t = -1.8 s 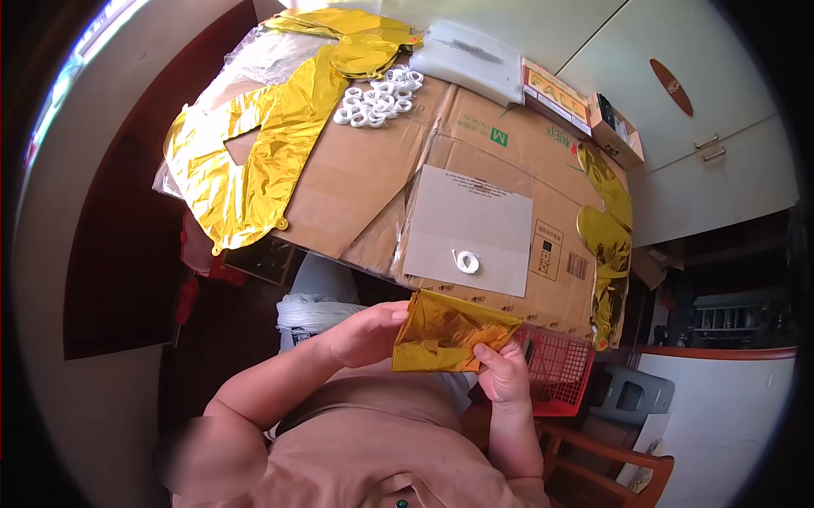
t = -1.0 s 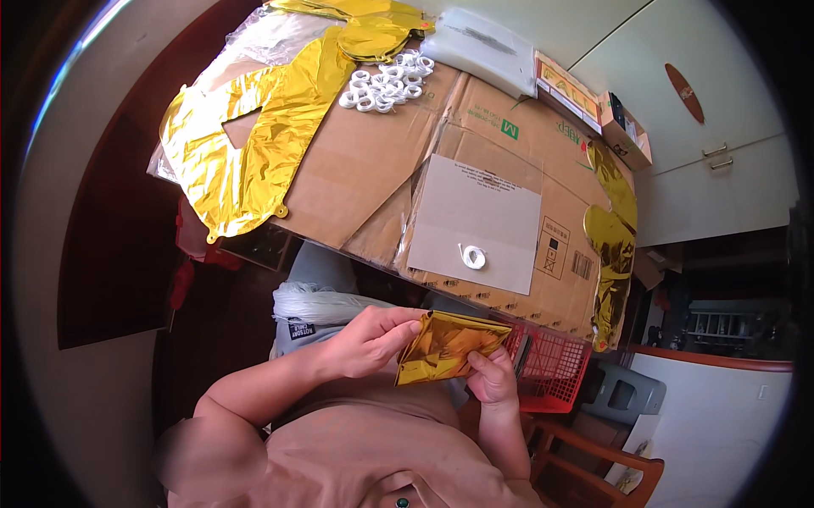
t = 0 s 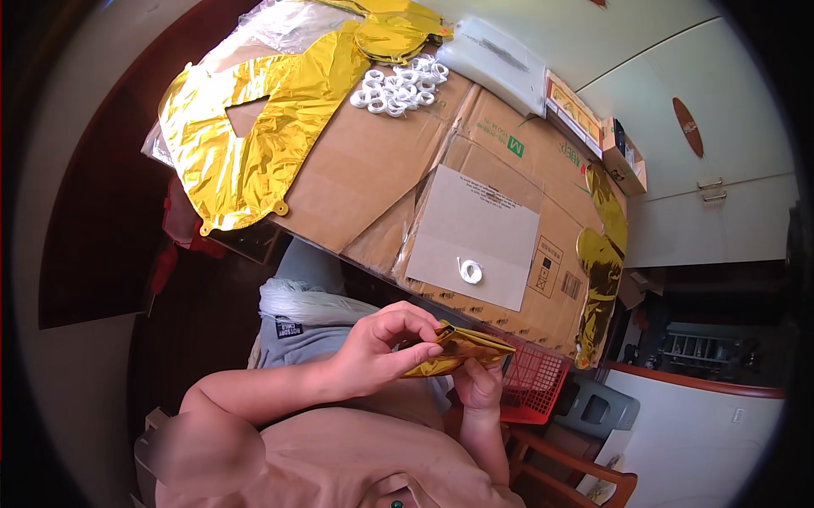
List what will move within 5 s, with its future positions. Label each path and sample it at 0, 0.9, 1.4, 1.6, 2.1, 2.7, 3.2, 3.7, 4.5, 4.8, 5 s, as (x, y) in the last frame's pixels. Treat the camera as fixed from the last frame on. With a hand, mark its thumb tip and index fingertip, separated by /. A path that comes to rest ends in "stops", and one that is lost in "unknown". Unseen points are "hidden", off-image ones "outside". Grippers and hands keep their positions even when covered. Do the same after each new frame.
left hand: (434, 351)/(432, 343) (430, 341)/(435, 330) (424, 334)/(430, 331) (423, 332)/(428, 329) (426, 334)/(429, 327) (431, 331)/(431, 325) (418, 330)/(425, 324) (425, 336)/(431, 325) (418, 336)/(421, 329) (428, 333)/(435, 324) (429, 328)/(437, 324)

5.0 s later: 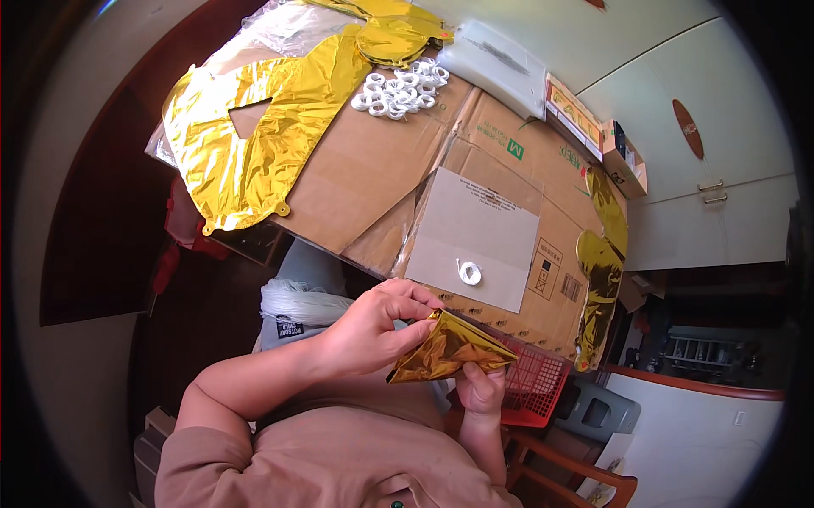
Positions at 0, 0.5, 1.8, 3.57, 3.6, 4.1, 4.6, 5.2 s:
left hand: (428, 328)/(436, 325) (431, 320)/(440, 273) (404, 300)/(426, 300) (418, 308)/(434, 286) (419, 307)/(435, 287) (413, 311)/(431, 289) (414, 299)/(423, 277) (405, 310)/(410, 305)

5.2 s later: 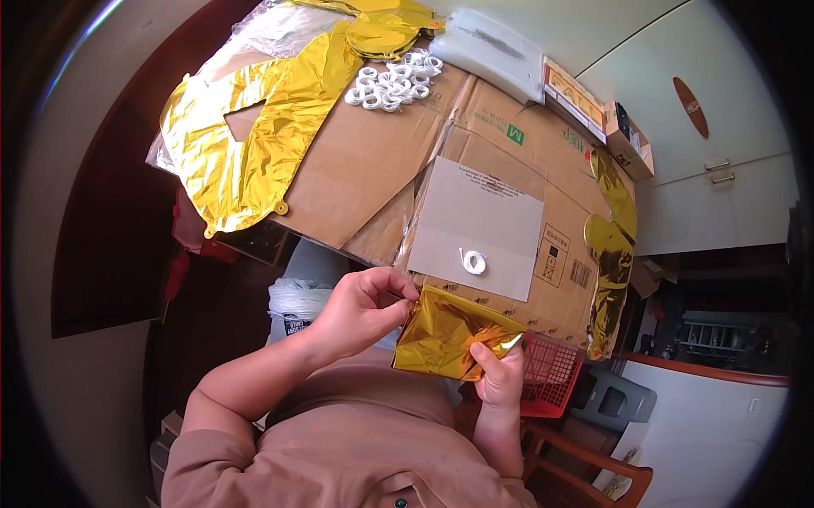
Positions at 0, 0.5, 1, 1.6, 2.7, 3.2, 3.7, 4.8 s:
folded gold foil balloon bundle: (454, 334) (455, 332) (454, 332) (452, 327) (448, 328) (451, 322) (472, 303) (478, 254)
left hand: (409, 303)/(414, 298) (419, 314)/(420, 301) (423, 309)/(419, 294) (424, 289)/(424, 281) (423, 340)/(433, 311) (423, 327)/(430, 298) (445, 310)/(449, 283) (464, 272)/(464, 214)
right hand: (476, 343)/(482, 323) (477, 345)/(482, 326) (474, 345)/(481, 320) (485, 335)/(489, 317) (486, 328)/(477, 312) (475, 334)/(471, 311) (499, 315)/(494, 291) (511, 253)/(513, 233)

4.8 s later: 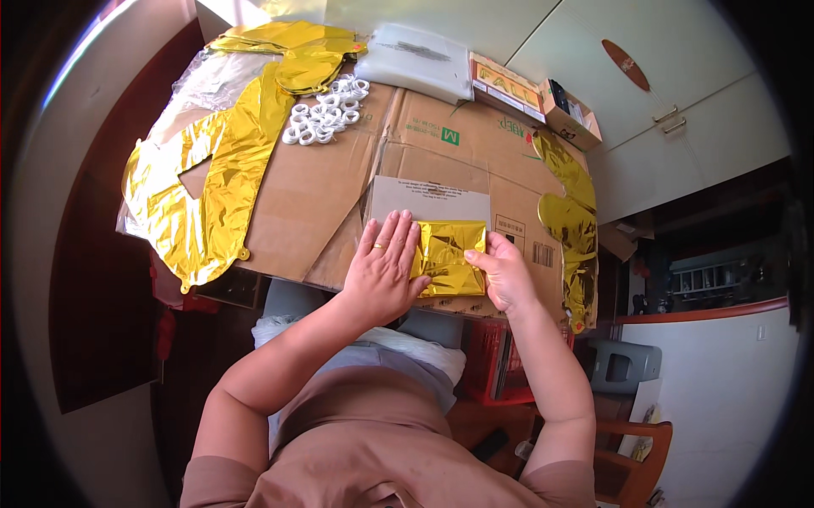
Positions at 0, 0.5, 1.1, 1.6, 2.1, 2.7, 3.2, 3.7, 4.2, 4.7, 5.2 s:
right hand: (466, 250)/(465, 230) (482, 248)/(483, 219) (427, 271)/(450, 225) (483, 228)/(480, 213) (478, 230)/(476, 232) (475, 231)/(480, 204) (455, 252)/(466, 216) (476, 231)/(480, 231) (479, 227)/(476, 232) (477, 224)/(475, 235) (479, 220)/(483, 204)

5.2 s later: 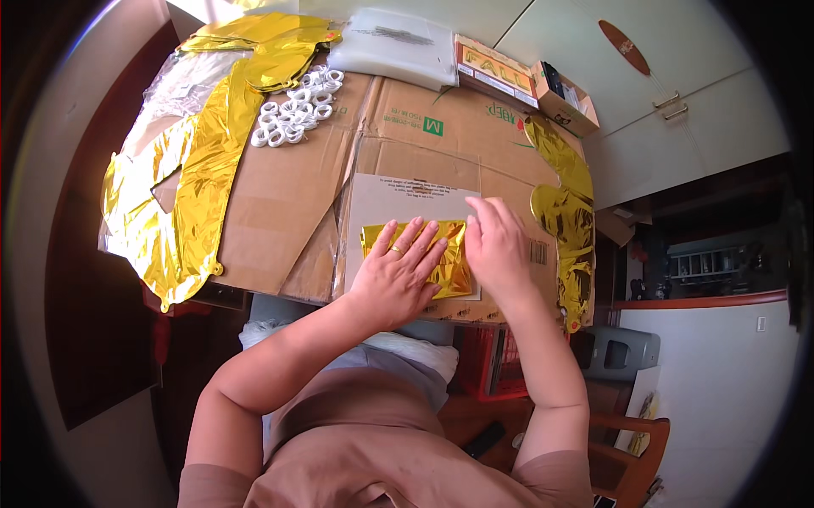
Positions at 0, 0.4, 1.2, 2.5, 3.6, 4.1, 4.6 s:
left hand: (433, 289)/(442, 239) (418, 280)/(424, 229) (376, 307)/(376, 273) (368, 279)/(371, 243) (397, 292)/(399, 244) (391, 303)/(389, 246) (367, 315)/(369, 274)
right hand: (465, 219)/(470, 200) (423, 264)/(448, 214) (422, 271)/(445, 221) (427, 271)/(443, 223) (456, 286)/(478, 244) unknown

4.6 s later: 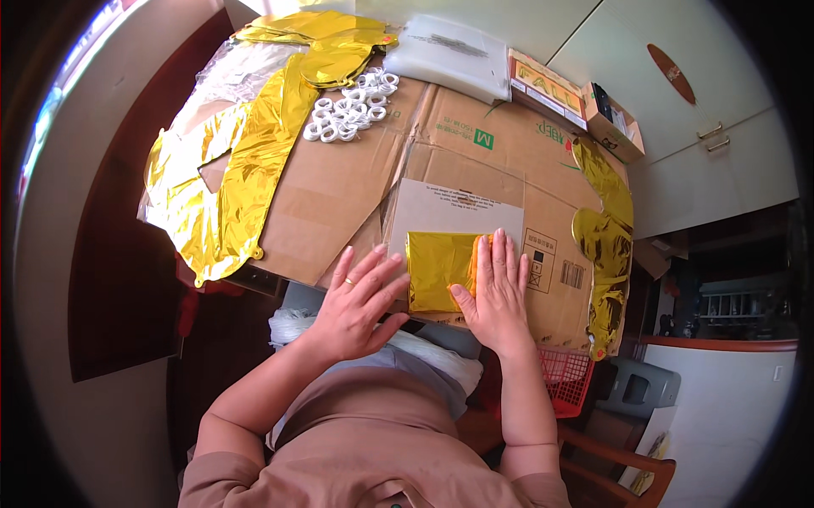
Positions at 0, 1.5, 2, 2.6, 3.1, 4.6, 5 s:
folded gold foil balloon bundle: (455, 272) (457, 271) (458, 270) (459, 278) (426, 313) (387, 411) (416, 362)
left hand: (400, 317)/(408, 277) (430, 298)/(430, 246) (430, 295)/(429, 242) (393, 331)/(402, 307) (408, 334)/(425, 318) (365, 331)/(409, 357) (359, 387)/(403, 349)
right hand: (453, 285)/(488, 237) (514, 283)/(536, 255) (497, 249)/(496, 237) (501, 264)/(501, 261) (471, 304)/(470, 307) (413, 438)/(409, 434) (455, 377)/(452, 367)

